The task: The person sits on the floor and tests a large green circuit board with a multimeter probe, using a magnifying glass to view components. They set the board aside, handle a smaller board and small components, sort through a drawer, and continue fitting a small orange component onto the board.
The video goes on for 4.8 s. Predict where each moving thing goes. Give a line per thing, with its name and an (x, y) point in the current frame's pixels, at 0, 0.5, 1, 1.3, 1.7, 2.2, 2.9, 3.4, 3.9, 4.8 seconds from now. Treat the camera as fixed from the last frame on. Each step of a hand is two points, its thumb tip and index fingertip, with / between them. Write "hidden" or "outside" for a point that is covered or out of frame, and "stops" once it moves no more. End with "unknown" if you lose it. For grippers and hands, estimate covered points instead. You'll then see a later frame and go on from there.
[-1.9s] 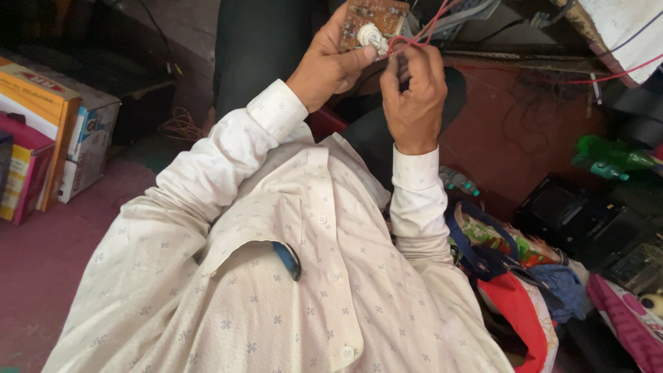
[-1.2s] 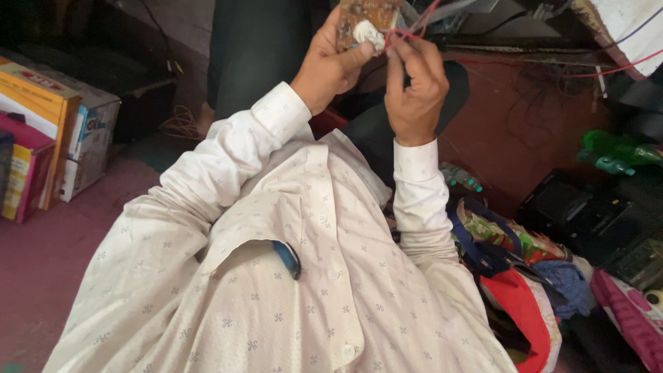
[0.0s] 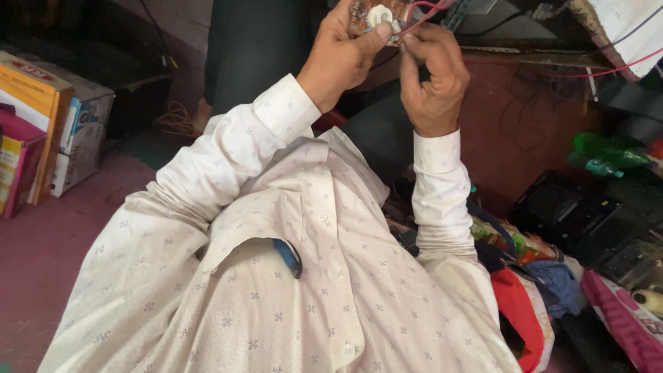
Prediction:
small brown circuit board with white socket: (378, 15) (375, 14) (383, 17) (384, 19) (375, 18) (373, 13) outside stops
small orange component: hidden hidden (368, 51) (400, 60) (434, 69) (421, 59) outside outside hidden hidden
left hand: (386, 27)/(387, 9) (385, 23)/(385, 8) (375, 13)/(391, 3) (374, 17)/(391, 7) (367, 18)/outside (362, 12)/outside outside outside outside (236, 13)/(250, 10)
right hand: (405, 47)/(409, 41) (398, 48)/(405, 46) (386, 68)/(396, 58) (389, 68)/(397, 48) (444, 80)/(445, 62) (426, 71)/(434, 55) (359, 1)/outside outside outside unknown

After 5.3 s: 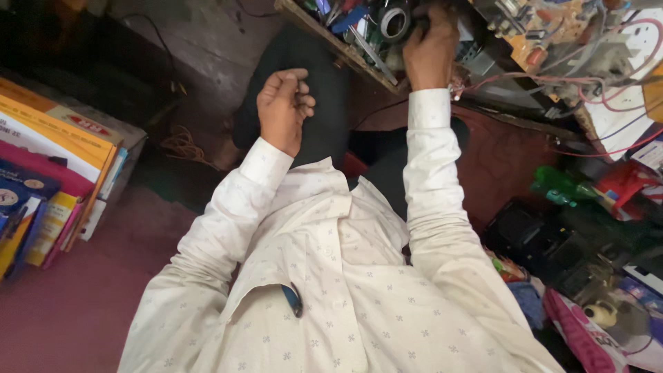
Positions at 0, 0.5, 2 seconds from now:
left hand: (292, 72)/(304, 71) (311, 73)/(320, 63) outside
right hand: (417, 18)/outside (378, 26)/outside (448, 292)/(448, 292)

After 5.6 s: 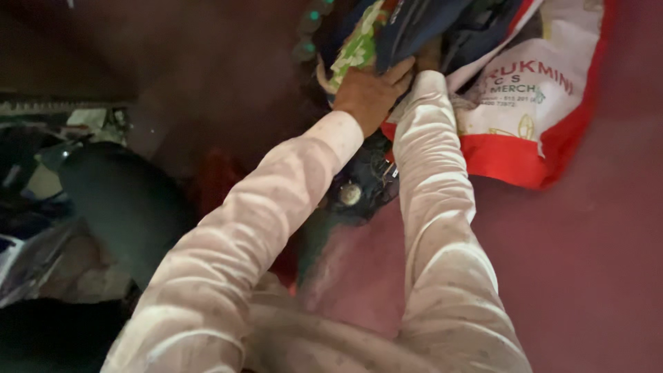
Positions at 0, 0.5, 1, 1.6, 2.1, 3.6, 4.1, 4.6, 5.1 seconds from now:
small orange component: hidden hidden hidden hidden hidden hidden hidden (116, 263) (13, 370)
blue-handled wire cutters: hidden hidden (480, 24) (456, 47) (470, 39) (600, 46) (250, 113) (136, 201) (38, 356)
left hand: (394, 83)/(423, 61) (388, 84)/(425, 57) (384, 96)/(407, 65) (432, 88)/(413, 28) (407, 117)/(423, 63) (426, 108)/(445, 81) (226, 150)/(233, 127) (98, 249)/(95, 238) (17, 371)/(6, 370)

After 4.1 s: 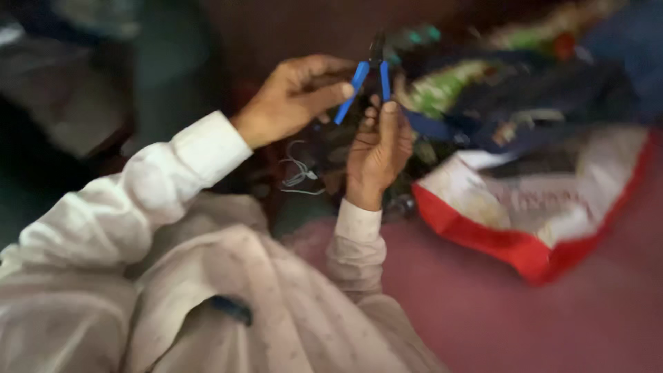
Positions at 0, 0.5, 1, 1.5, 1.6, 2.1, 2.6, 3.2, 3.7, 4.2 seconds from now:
small orange component: hidden (148, 114) outside outside outside outside outside outside outside hidden
blue-handled wire cutters: (373, 70) (228, 71) (20, 149) outside outside outside outside outside outside hidden
left hand: (343, 85)/(355, 71) (146, 89)/(151, 76) outside outside outside outside outside outside outside outside
right hand: (393, 110)/(392, 101) (226, 84)/(216, 40) (7, 157)/(15, 143) outside outside outside outside outside outside outside

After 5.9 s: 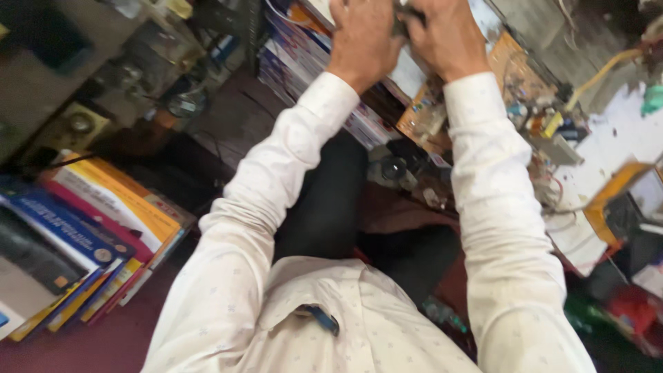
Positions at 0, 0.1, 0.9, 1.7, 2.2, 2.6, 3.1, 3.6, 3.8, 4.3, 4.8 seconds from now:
small orange component: hidden hidden hidden (446, 104) (483, 229) (485, 252) (454, 256) (439, 252) (430, 253) (436, 247) (451, 244)
left hand: (405, 38)/outside (401, 37)/outside (386, 28)/outside (392, 30)/outside (401, 193)/(399, 183) (420, 224)/(419, 207) (426, 239)/(429, 236) (433, 246)/(428, 245) (428, 244)/(421, 246) (397, 204)/(393, 202) (424, 190)/(428, 190)

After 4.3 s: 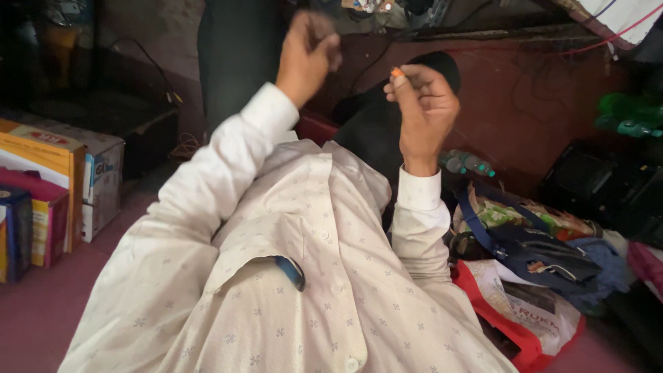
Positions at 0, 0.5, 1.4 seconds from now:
small brown circuit board with white socket: (367, 4) (377, 8) (368, 23)
small orange component: (397, 73) (418, 60) (411, 45)
left hand: (336, 28)/(332, 29) outside (357, 16)/(364, 8)
right hand: (400, 78)/(403, 68) (422, 67)/(427, 56) (422, 52)/(420, 41)

